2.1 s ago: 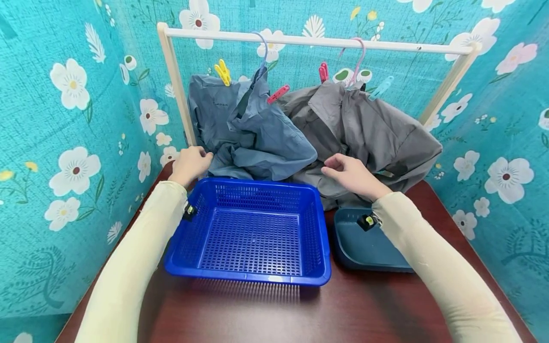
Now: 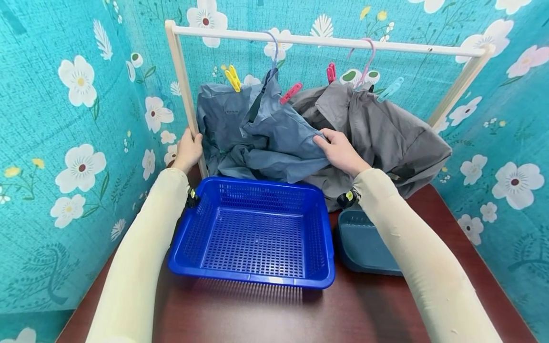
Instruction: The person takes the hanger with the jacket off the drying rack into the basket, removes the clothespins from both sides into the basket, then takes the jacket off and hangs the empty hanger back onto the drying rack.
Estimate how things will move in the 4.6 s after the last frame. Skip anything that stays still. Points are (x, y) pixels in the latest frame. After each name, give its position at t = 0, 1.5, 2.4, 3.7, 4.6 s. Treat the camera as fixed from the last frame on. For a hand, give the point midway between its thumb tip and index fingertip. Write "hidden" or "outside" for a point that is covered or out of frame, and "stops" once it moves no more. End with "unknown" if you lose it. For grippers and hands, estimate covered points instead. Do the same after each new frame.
blue-gray jacket: (262, 135) (292, 135) (304, 159) (300, 173) (303, 171)
blue clothes hanger: (274, 67) (301, 59) (305, 105) (300, 138) (307, 135)
red clothespin: (291, 93) (321, 85) (328, 122) (324, 150) (330, 147)
yellow clothespin: (232, 78) (252, 75) (256, 126) (256, 157) (262, 154)
left hand: (202, 136) (203, 135) (202, 132) (230, 156) (254, 174)
right hand: (319, 140) (352, 129) (366, 156) (364, 178) (368, 178)

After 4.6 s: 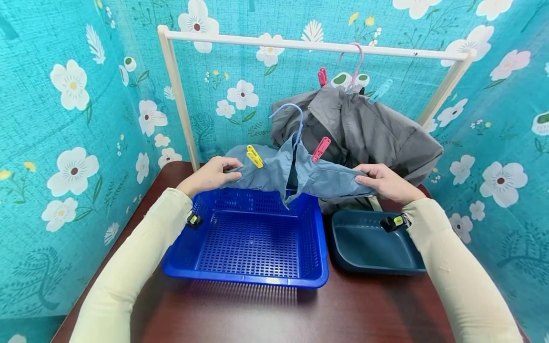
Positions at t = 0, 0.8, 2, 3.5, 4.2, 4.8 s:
red clothespin: (321, 149) (322, 148) (321, 149) (339, 152) (357, 190) (348, 217)
right hand: (359, 178) (345, 164) (329, 140) (348, 143) (364, 181) (354, 209)

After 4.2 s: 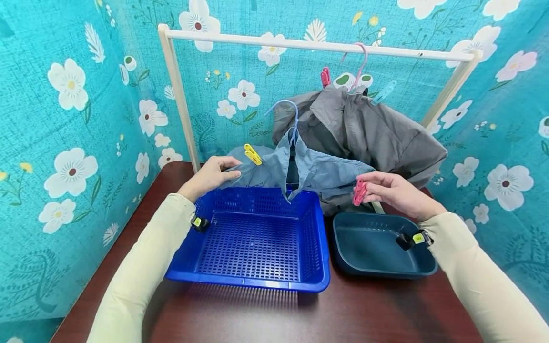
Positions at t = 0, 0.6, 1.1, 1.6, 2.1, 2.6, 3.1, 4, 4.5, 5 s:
blue clothes hanger: (295, 132) (293, 131) (292, 131) (293, 132) (293, 133) (294, 133) (294, 133) (300, 135) (303, 138) (306, 141)
red clothespin: (359, 192) (351, 220) (346, 227) (344, 230) (345, 234) stops
yellow clothespin: (252, 154) (251, 153) (250, 153) (251, 155) (251, 155) (252, 154) (252, 155) (257, 156) (259, 158) (262, 159)
right hand: (367, 183) (357, 211) (351, 218) (349, 223) (348, 228) (348, 231) (350, 232) (349, 214) (335, 197) (313, 181)

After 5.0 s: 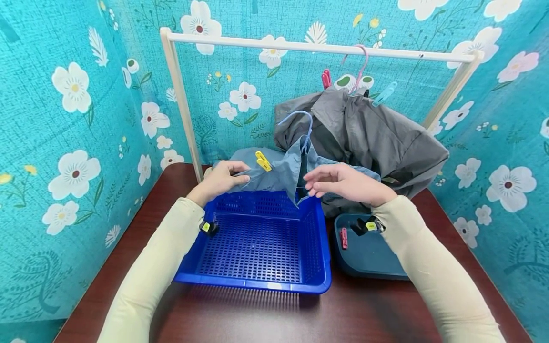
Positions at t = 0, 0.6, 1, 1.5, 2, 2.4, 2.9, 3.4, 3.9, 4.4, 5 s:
blue-gray jacket: (294, 173) (293, 183) (291, 185) (290, 185) (291, 185) (291, 184) (281, 178) (298, 171) (303, 171) stops
yellow clothespin: (263, 161) (266, 163) (267, 164) (268, 163) (268, 164) (268, 163) (289, 174) (320, 192) (345, 210) (357, 221) (361, 228)
right hand: (314, 183) (285, 164) (274, 160) (268, 158) (267, 159) (269, 156) (292, 167) (322, 185) (345, 202) (357, 212) (364, 218)

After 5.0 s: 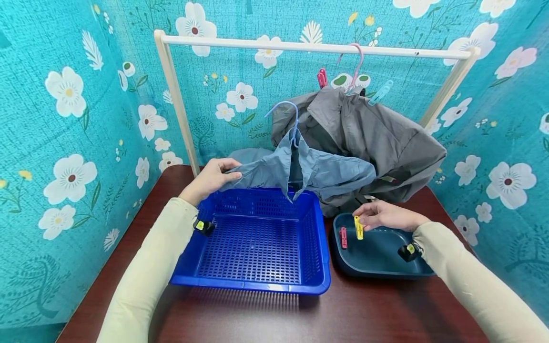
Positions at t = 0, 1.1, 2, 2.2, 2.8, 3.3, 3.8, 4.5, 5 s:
blue-gray jacket: (300, 171) (299, 170) (299, 170) (300, 170) (300, 171) (298, 171) (291, 171) (285, 173) (285, 171)
blue clothes hanger: (295, 135) (294, 135) (294, 135) (296, 135) (294, 135) (292, 135) (290, 137) (280, 140) (273, 142)
yellow clothespin: (359, 228) (357, 240) stops
left hand: (248, 172) (247, 172) (247, 171) (247, 171) (246, 170) (245, 170) (241, 170) (259, 162) (253, 161)
right hand: (362, 218) (360, 233) (361, 234) (362, 228) (359, 192) (353, 171) (336, 164) (330, 165) (342, 160)

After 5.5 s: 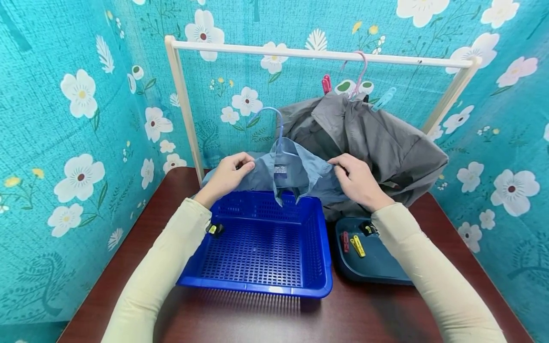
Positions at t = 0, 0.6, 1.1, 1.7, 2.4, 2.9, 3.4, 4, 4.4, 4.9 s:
blue clothes hanger: (280, 145) (277, 144) (271, 145) (268, 152) (269, 152) (265, 152) (266, 149) (257, 153) (252, 149) (250, 145)
left hand: (260, 164) (254, 163) (258, 156) (267, 162) (254, 151) (265, 160) (263, 159) (262, 161) (257, 157) (255, 153)
right hand: (335, 165) (335, 168) (337, 168) (337, 166) (343, 165) (343, 163) (346, 165) (350, 167) stops

